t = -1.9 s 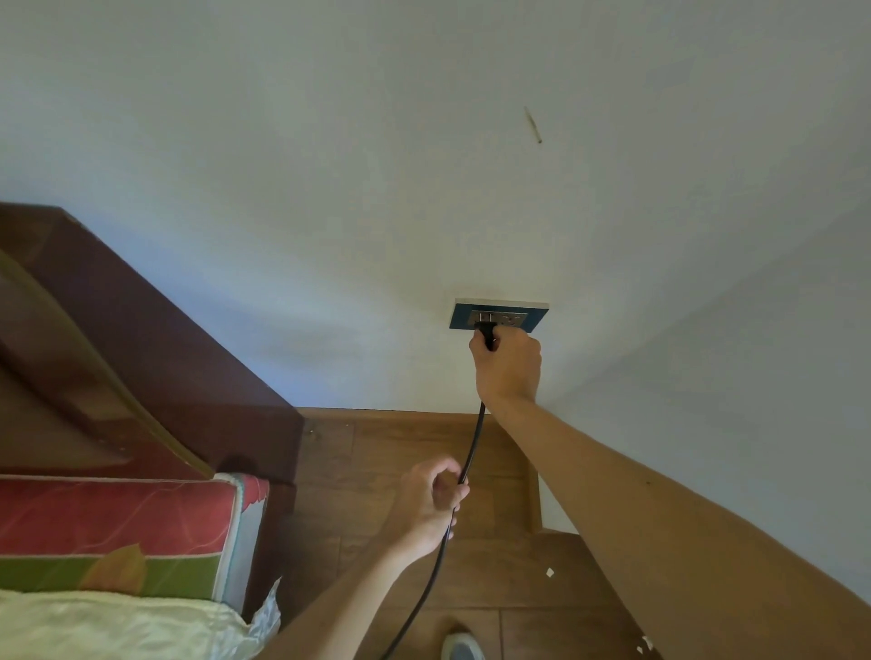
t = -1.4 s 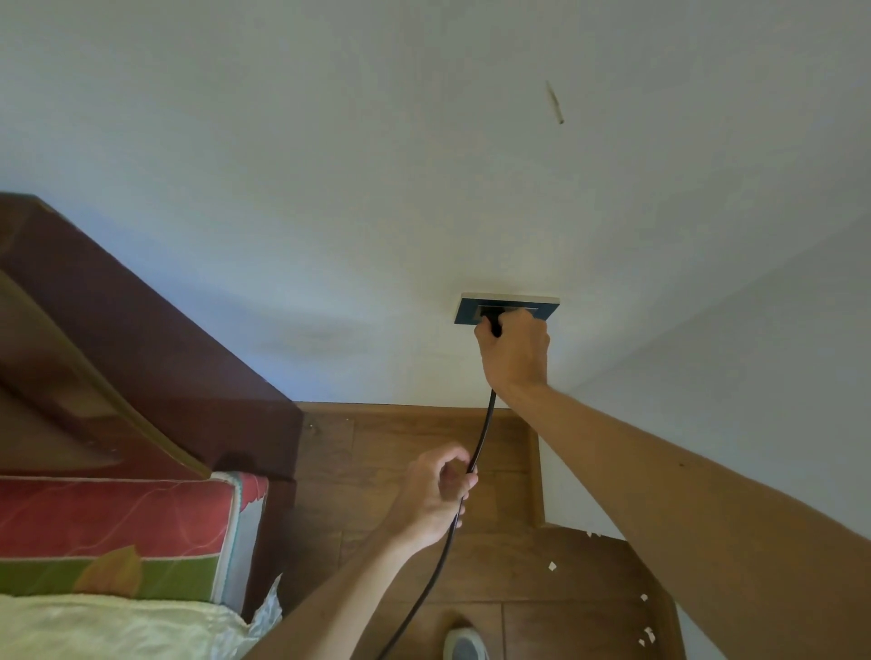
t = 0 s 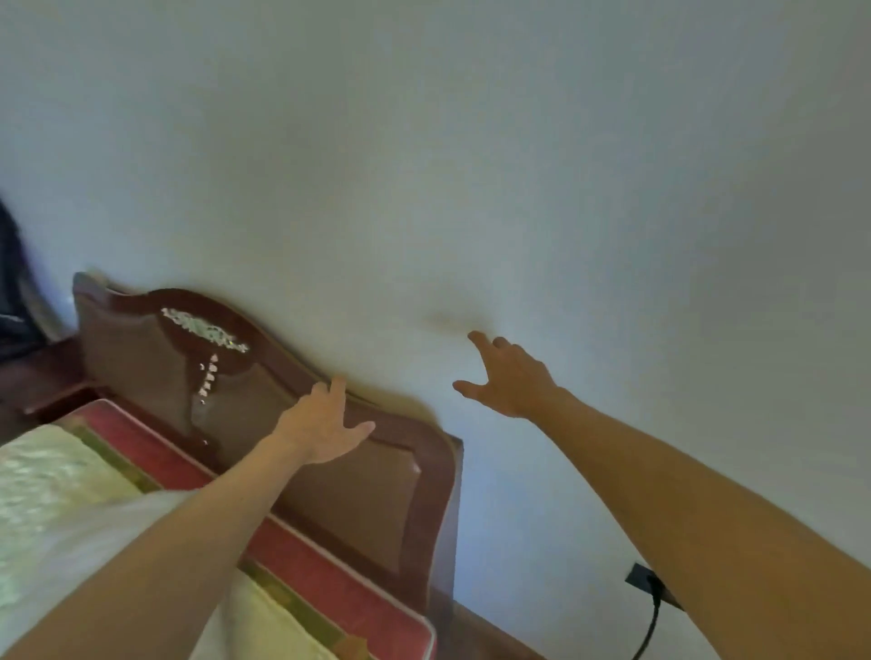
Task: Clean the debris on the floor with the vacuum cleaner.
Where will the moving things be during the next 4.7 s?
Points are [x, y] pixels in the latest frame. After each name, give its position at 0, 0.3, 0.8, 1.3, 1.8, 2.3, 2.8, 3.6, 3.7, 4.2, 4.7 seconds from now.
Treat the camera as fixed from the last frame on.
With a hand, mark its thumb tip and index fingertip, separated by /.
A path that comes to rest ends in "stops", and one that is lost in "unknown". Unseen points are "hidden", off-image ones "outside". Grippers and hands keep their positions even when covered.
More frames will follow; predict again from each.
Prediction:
left hand: [375, 418]/[339, 370] [202, 399]/[142, 342] outside unknown
right hand: [454, 381]/[473, 332] [311, 333]/[325, 274] outside unknown

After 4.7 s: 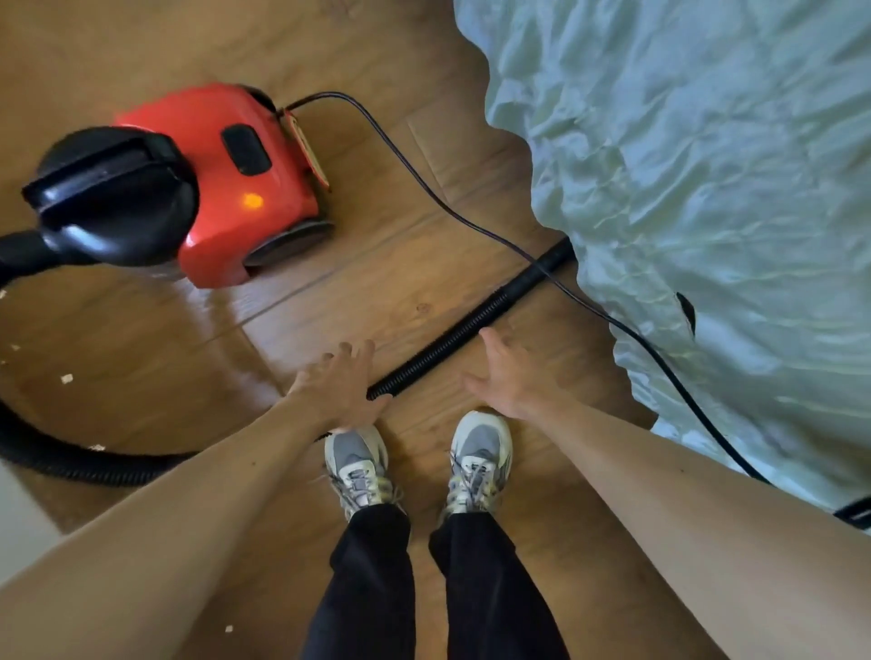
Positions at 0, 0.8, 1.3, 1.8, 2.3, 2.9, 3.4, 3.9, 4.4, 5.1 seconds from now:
black vacuum hose with nozzle: [452, 340] [433, 390] [363, 370] outside outside outside outside outside outside [28, 402]
left hand: [393, 392]/[371, 345] [353, 459]/[363, 426] [313, 538]/[327, 464] [132, 516]/[111, 425] outside outside outside [45, 658]/outside [114, 322]/[19, 356] [170, 300]/[87, 320]
right hand: [461, 370]/[484, 334] [438, 369]/[457, 368] [348, 371]/[384, 345] outside outside outside outside outside [160, 223]/[198, 164] [223, 192]/[209, 135]

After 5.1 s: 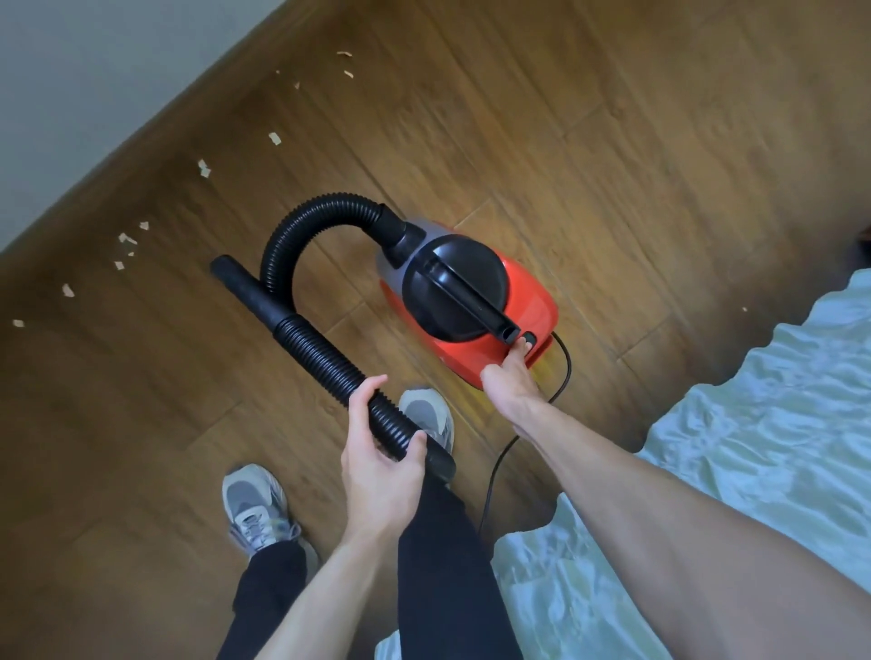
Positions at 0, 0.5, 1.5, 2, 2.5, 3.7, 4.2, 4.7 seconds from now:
black vacuum hose with nozzle: [323, 361] [177, 411] outside outside outside outside outside outside
left hand: [419, 434]/[393, 380] [314, 483]/[252, 416] outside outside outside outside outside outside
right hand: [489, 375]/[526, 337] [219, 394]/[187, 355] outside outside outside outside outside outside

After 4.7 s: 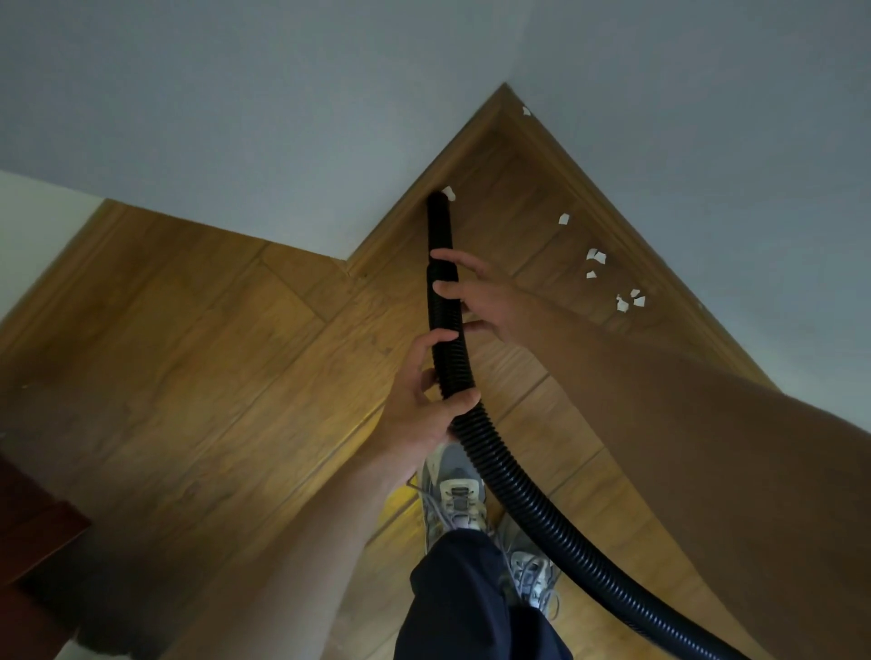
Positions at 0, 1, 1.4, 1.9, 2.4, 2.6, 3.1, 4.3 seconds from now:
black vacuum hose with nozzle: [446, 324] [521, 331] [537, 341] [557, 390] [556, 413] [563, 416] [562, 414] [590, 420]
left hand: [482, 397]/[467, 339] [536, 411]/[537, 346] [547, 421]/[554, 360] [564, 485]/[573, 417] [565, 532]/[569, 432] [560, 549]/[571, 448] [564, 555]/[574, 445] [572, 558]/[602, 450]
right hand: [433, 288]/[429, 255] [515, 302]/[521, 262] [531, 313]/[536, 272] [546, 373]/[555, 325] [543, 404]/[553, 345] [547, 400]/[568, 343] [540, 406]/[565, 337] [570, 409]/[600, 352]

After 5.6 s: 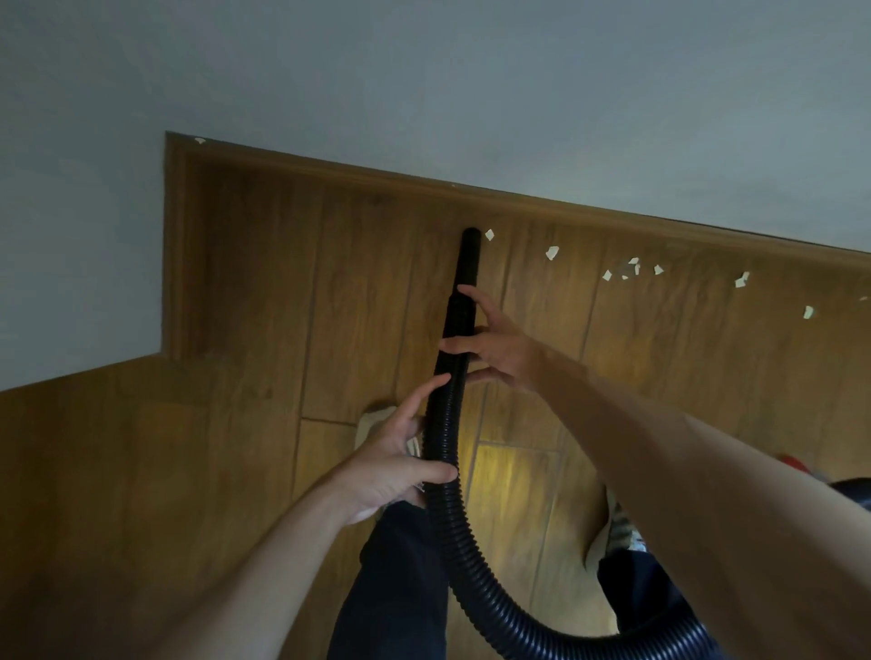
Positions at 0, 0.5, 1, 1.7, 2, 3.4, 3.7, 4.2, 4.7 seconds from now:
black vacuum hose with nozzle: [453, 354] [497, 371] [538, 386] [598, 400] [625, 399] [731, 383] [769, 383] [803, 391] [845, 402]
left hand: [461, 479]/[459, 376] [506, 493]/[508, 391] [541, 508]/[553, 408] [597, 523]/[620, 425] [620, 519]/[647, 425] [717, 486]/[750, 401] [751, 484]/[791, 404] [778, 483]/[823, 412] [819, 486]/[859, 423]
right hand: [438, 353]/[452, 291] [483, 362]/[501, 303] [524, 372]/[540, 317] [580, 386]/[597, 332] [605, 385]/[620, 331] [708, 368]/[720, 320] [747, 368]/[757, 324] [777, 374]/[791, 333] [824, 387]/[836, 349]

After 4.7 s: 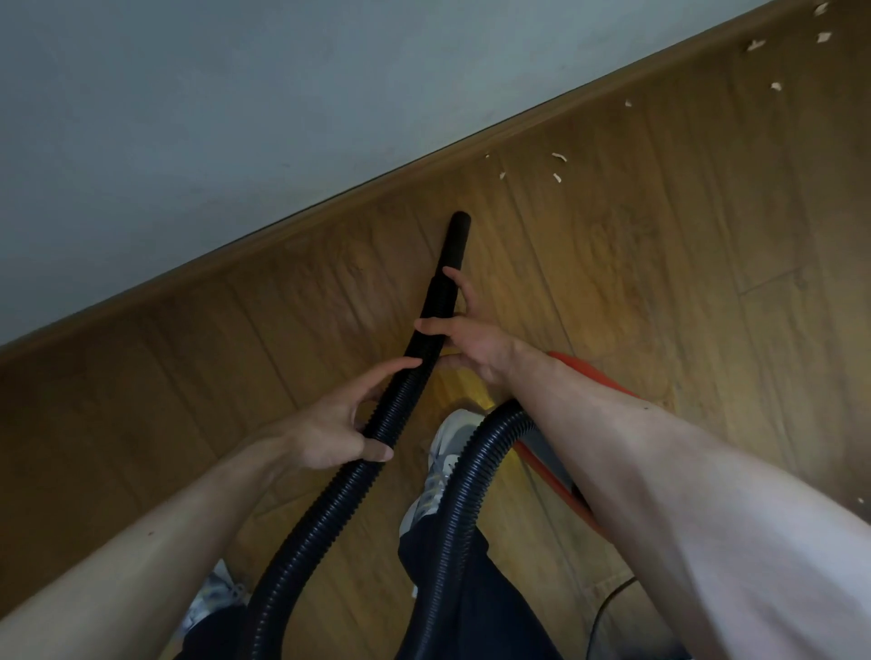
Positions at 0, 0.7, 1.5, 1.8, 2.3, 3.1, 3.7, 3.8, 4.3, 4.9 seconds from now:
black vacuum hose with nozzle: [427, 337] [466, 293] [500, 278] [526, 287] [538, 265] [529, 219] [599, 183] [608, 187] [656, 180] [730, 172]
left hand: [396, 454]/[424, 361] [437, 404]/[467, 313] [467, 387]/[502, 299] [487, 389]/[528, 305] [493, 365]/[541, 282] [470, 331]/[531, 242] [569, 295]/[616, 198] [590, 294]/[629, 196] [662, 280]/[681, 184] [737, 269]/[751, 183]
right hand: [412, 329]/[437, 271] [450, 288]/[471, 227] [482, 274]/[503, 216] [509, 282]/[533, 226] [520, 256]/[544, 207] [511, 211]/[547, 158] [579, 175]/[607, 129] [589, 177]/[611, 129] [633, 171]/[641, 130] [706, 166]/[714, 119]

